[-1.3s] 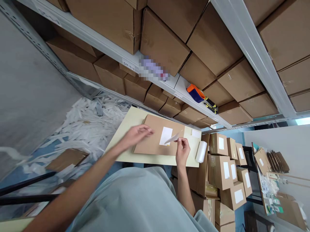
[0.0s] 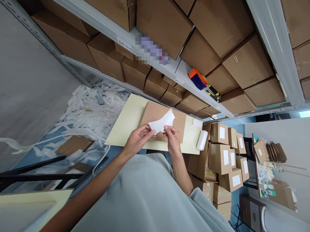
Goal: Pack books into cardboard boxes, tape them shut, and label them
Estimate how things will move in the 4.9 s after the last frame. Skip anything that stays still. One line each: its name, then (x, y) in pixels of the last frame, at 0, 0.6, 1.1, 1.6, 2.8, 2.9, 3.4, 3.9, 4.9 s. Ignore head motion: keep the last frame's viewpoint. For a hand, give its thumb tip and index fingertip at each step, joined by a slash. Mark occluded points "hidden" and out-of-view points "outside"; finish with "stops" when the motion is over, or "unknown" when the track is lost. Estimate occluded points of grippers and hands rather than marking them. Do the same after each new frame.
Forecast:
white shipping label: (162, 122) (162, 139) (170, 135) (172, 129) (169, 124) stops
left hand: (157, 131)/(155, 131) (160, 132)/(157, 133) (163, 138)/(162, 136) (167, 127)/(165, 129) (164, 124)/(162, 125) (164, 124)/(162, 125) (164, 125)/(162, 126) (165, 126)/(163, 126) (168, 126)/(169, 117)
right hand: (165, 125)/(163, 129) (170, 144)/(167, 145) (177, 139)/(174, 141) (177, 129)/(176, 132) (173, 125)/(173, 128) (172, 125)/(173, 128) (172, 125)/(172, 129) (173, 126)/(171, 129) (169, 127)/(170, 120)

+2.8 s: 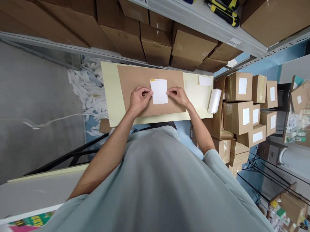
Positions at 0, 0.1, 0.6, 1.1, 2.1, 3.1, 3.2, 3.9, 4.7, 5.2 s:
flat taped cardboard box: (152, 90) (152, 90) (152, 90) (152, 90) (152, 90) (152, 90) (152, 90) (149, 93) (151, 97) (149, 104)
left hand: (152, 92)/(151, 94) (152, 92)/(151, 94) (153, 93)/(151, 95) (155, 95)/(153, 96) (159, 94)/(158, 81) (131, 102)/(119, 92) (122, 104)/(114, 98) (111, 91)/(99, 81) (122, 91)/(118, 90) unknown
right hand: (163, 91)/(167, 95) (163, 91)/(167, 95) (163, 92)/(166, 96) (165, 92)/(165, 96) (161, 96)/(160, 84) (181, 101)/(189, 94) (185, 104)/(191, 100) (179, 96)/(190, 86) (182, 97)/(187, 94) (184, 111)/(186, 106)

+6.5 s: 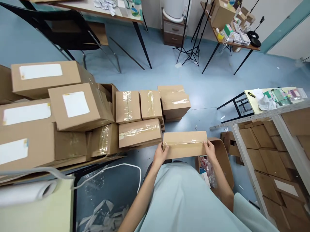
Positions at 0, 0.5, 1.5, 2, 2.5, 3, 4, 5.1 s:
flat taped cardboard box: (185, 144) (194, 101) (133, 70) (131, 74) (135, 82) (128, 68) hidden hidden
left hand: (167, 146)/(165, 143) (171, 105)/(171, 102) (119, 74)/(112, 73) (115, 77)/(109, 77) (129, 89)/(121, 89) (120, 79)/(120, 80) outside unknown
right hand: (204, 140)/(202, 140) (215, 100)/(218, 102) (150, 70)/(150, 73) (146, 75)/(146, 76) (147, 82)/(148, 83) (147, 77)/(148, 79) outside outside

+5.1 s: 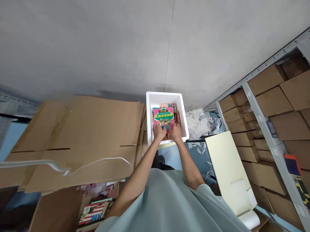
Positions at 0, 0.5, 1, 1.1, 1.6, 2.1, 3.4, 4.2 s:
pink-covered bunch of books: (164, 121) (161, 115) (164, 115) (164, 113) (188, 114) (269, 164) outside outside
right hand: (171, 128)/(172, 125) (171, 126)/(173, 122) (170, 128)/(175, 124) (169, 127)/(174, 123) (196, 121)/(193, 122) (268, 165)/(255, 158) (304, 166)/(296, 164) outside/(306, 173)

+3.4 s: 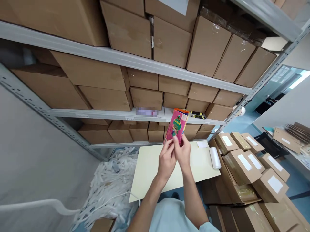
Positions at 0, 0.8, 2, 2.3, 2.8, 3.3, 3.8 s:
pink-covered bunch of books: (176, 127) (170, 134) (177, 136) (173, 129) (179, 135) (180, 135) (181, 144)
left hand: (175, 145)/(178, 139) (165, 135)/(164, 136) (174, 137)/(172, 140) (179, 139)/(178, 139) (168, 136)/(168, 137) (170, 137)/(167, 138) (166, 140)/(166, 139)
right hand: (173, 137)/(172, 135) (185, 127)/(183, 126) (189, 131)/(186, 132) (175, 136)/(175, 132) (192, 130)/(187, 132) (193, 131)/(188, 133) (190, 141)/(186, 140)

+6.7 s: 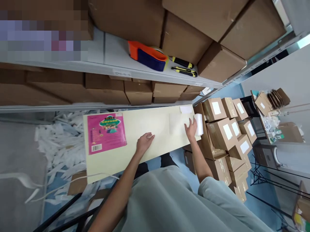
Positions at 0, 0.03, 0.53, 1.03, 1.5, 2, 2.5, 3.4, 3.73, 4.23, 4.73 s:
pink-covered bunch of books: (107, 132) (107, 132) (107, 132) (107, 132) (107, 132) (107, 132) (98, 129) (72, 118) (133, 141) (146, 145) (136, 144)
roll of white wrapping film: (199, 124) (199, 124) (197, 121) (170, 131) (191, 127) (199, 125) stops
left hand: (153, 135)/(152, 134) (157, 135)/(155, 133) (170, 127)/(168, 125) (124, 151)/(121, 150) (123, 152)/(118, 149) unknown
right hand: (185, 124)/(189, 119) (188, 124)/(192, 118) (194, 129)/(198, 120) (168, 139)/(172, 128) (192, 131)/(196, 124) (193, 130)/(196, 123) (123, 153)/(117, 148) (122, 143)/(125, 133) (141, 142)/(139, 135) (151, 141)/(153, 140) (147, 139)/(147, 137)

